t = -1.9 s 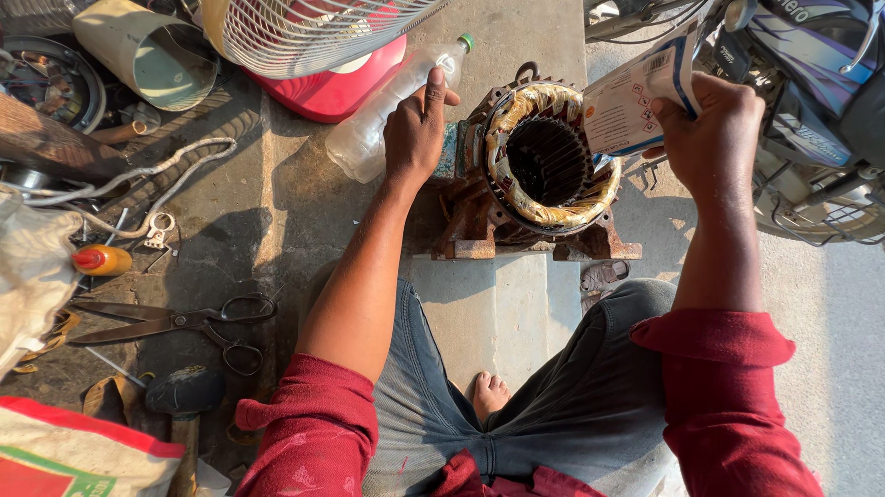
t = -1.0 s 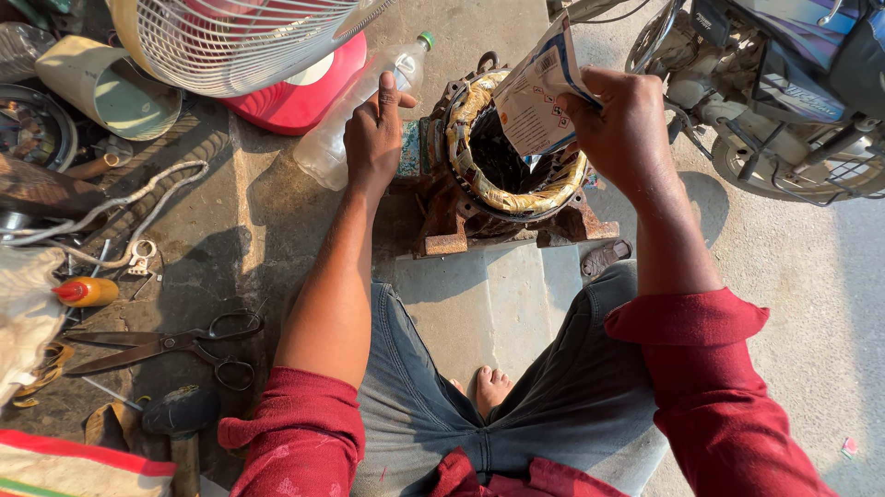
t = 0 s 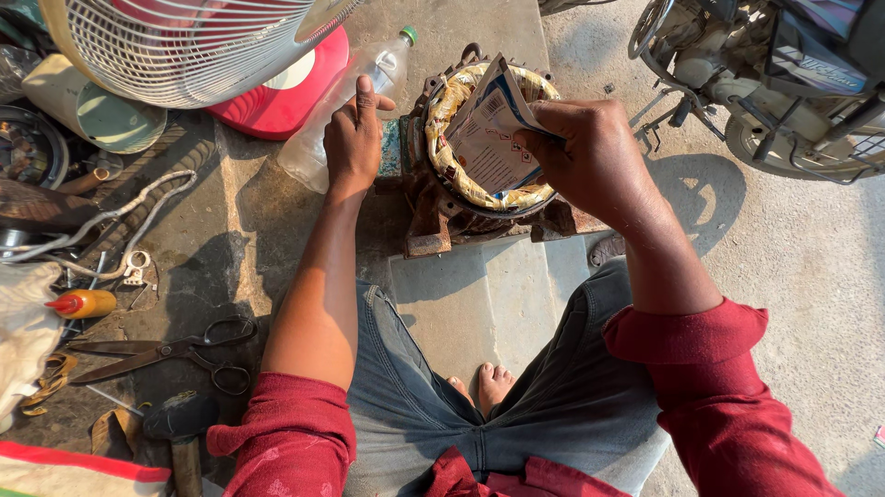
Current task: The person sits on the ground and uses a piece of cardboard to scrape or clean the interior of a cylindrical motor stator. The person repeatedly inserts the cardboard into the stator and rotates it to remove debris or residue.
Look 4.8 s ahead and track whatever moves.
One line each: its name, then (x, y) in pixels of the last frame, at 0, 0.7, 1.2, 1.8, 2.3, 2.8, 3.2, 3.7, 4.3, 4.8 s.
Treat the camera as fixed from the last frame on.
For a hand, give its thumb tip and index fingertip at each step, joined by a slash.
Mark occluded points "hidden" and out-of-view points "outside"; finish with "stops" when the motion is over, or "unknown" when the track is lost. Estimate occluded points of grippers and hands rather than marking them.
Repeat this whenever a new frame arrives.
white and blue printed pouch: (495, 131) (507, 112) (528, 75) (593, 91) (622, 117) (624, 154) (618, 176) (590, 196) (537, 187) (512, 143)
right hand: (520, 137)/(522, 125) (531, 117)/(530, 108) (550, 85)/(556, 90) (615, 84)/(609, 72) (638, 107)/(636, 97) (641, 151)/(637, 142) (641, 181)/(636, 166) (612, 203)/(609, 185) (565, 194)/(556, 173) (538, 151)/(528, 138)

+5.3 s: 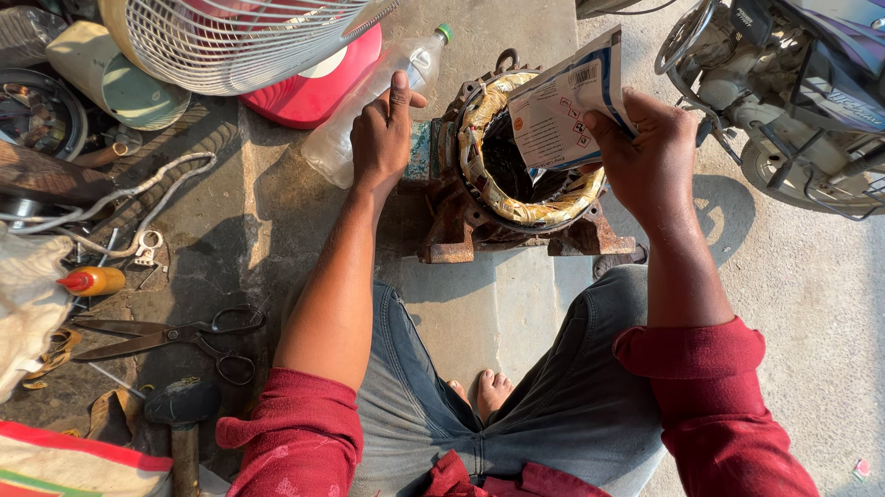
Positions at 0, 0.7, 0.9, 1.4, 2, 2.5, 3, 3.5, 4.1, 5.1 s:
white and blue printed pouch: (567, 108) (620, 94) (637, 101) (674, 133) (675, 179) (651, 206) (607, 209) (564, 167) (583, 91) (638, 101)
right hand: (589, 113)/(585, 108) (638, 95)/(634, 90) (656, 103)/(654, 95) (692, 136)/(690, 129) (695, 184)/(693, 169) (676, 214)/(671, 202) (633, 222)/(626, 205) (592, 181)/(583, 168) (603, 101)/(598, 96) (654, 108)/(652, 94)

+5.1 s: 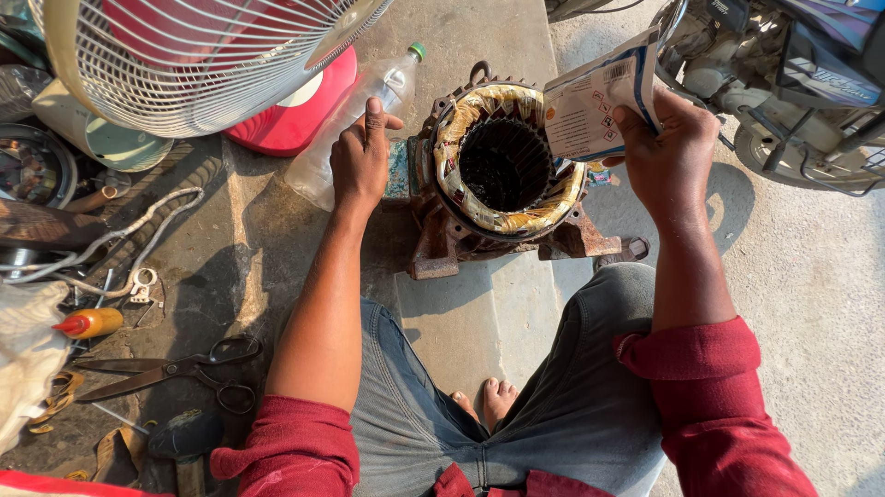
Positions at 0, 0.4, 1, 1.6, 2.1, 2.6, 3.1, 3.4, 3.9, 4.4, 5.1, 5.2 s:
white and blue printed pouch: (603, 99) (625, 110) (645, 132) (657, 149) (653, 161) (634, 126) (600, 105) (591, 111) (550, 110) (520, 119) (510, 170) (513, 178)
left hand: (374, 101)/(399, 134) (376, 102)/(399, 133) (379, 102)/(401, 135) (378, 105)/(399, 136) (377, 104)/(398, 138) (377, 105)/(397, 137) (376, 105)/(396, 135) (404, 113)/(415, 125) (400, 128)/(426, 120) (390, 124)/(420, 119) (383, 120)/(415, 115) (384, 118)/(414, 115)
right hand: (619, 105)/(616, 91) (642, 115)/(639, 106) (663, 135)/(661, 122) (673, 154)/(670, 147) (670, 167)/(670, 150) (650, 131)/(648, 124) (618, 108)/(615, 97) (608, 115)/(606, 106) (570, 116)/(565, 107) (543, 128)/(536, 115) (538, 177)/(543, 172) (546, 187)/(544, 177)

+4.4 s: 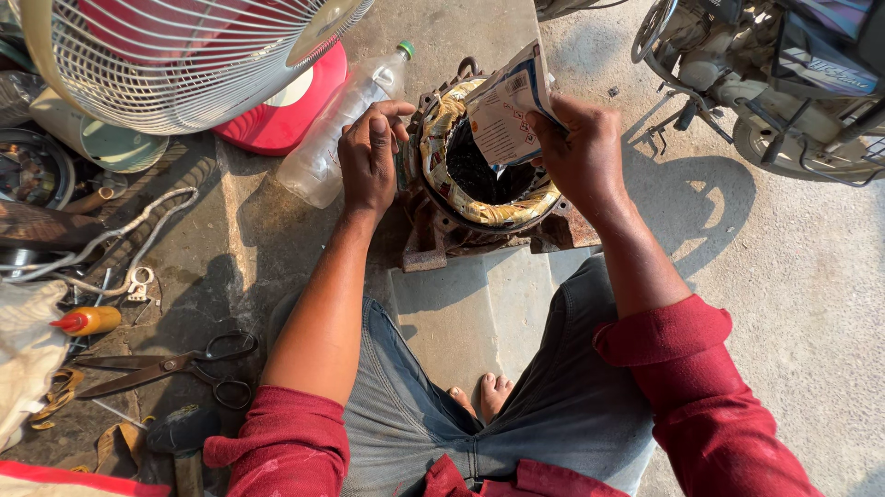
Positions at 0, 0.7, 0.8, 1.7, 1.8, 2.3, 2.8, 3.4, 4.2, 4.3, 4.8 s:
white and blue printed pouch: (507, 108) (497, 158) (500, 165) (595, 198) (604, 192) (630, 158) (630, 138) (626, 106) (589, 91) (590, 93) (604, 89)
left hand: (377, 115)/(410, 111) (371, 111)/(405, 107) (372, 109)/(405, 107) (367, 105)/(400, 104) (367, 104)/(401, 103) (369, 105)/(400, 106) (366, 105)/(399, 105) stops
right hand: (530, 116)/(524, 104) (525, 164)/(530, 159) (533, 174)/(531, 164) (629, 205)/(624, 192) (640, 201)/(663, 210) (654, 167)/(651, 163) (655, 144)/(649, 137) (648, 118)/(643, 107) (623, 105)/(628, 113) (623, 107)/(628, 110) (629, 100)/(633, 99)

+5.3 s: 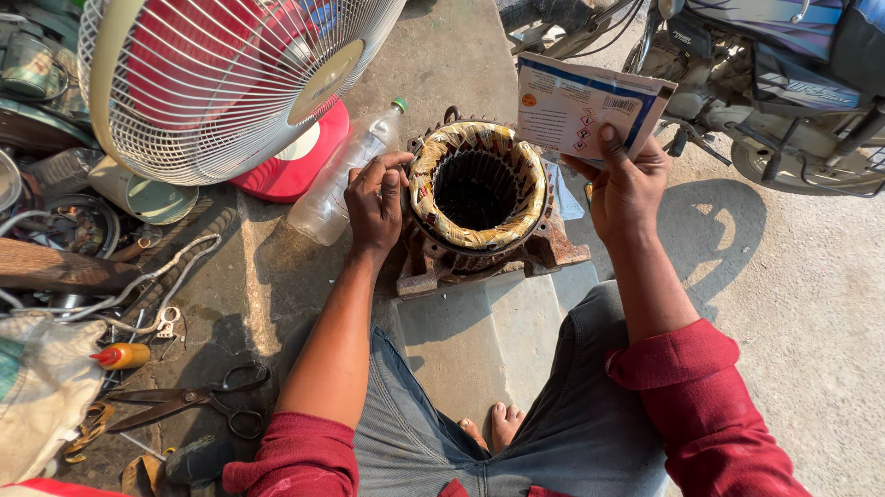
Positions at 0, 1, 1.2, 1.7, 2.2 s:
white and blue printed pouch: (588, 110) (520, 147) (504, 153) (492, 156) (444, 107)
left hand: (394, 168)/(408, 156) (484, 174)/(465, 144) (477, 170)/(453, 135) (476, 162)/(451, 137) (455, 96)/(420, 82)
right hand: (610, 132)/(603, 128) (545, 165)/(541, 155) (536, 165)/(535, 161) (527, 163)/(530, 146) (487, 90)/(486, 78)

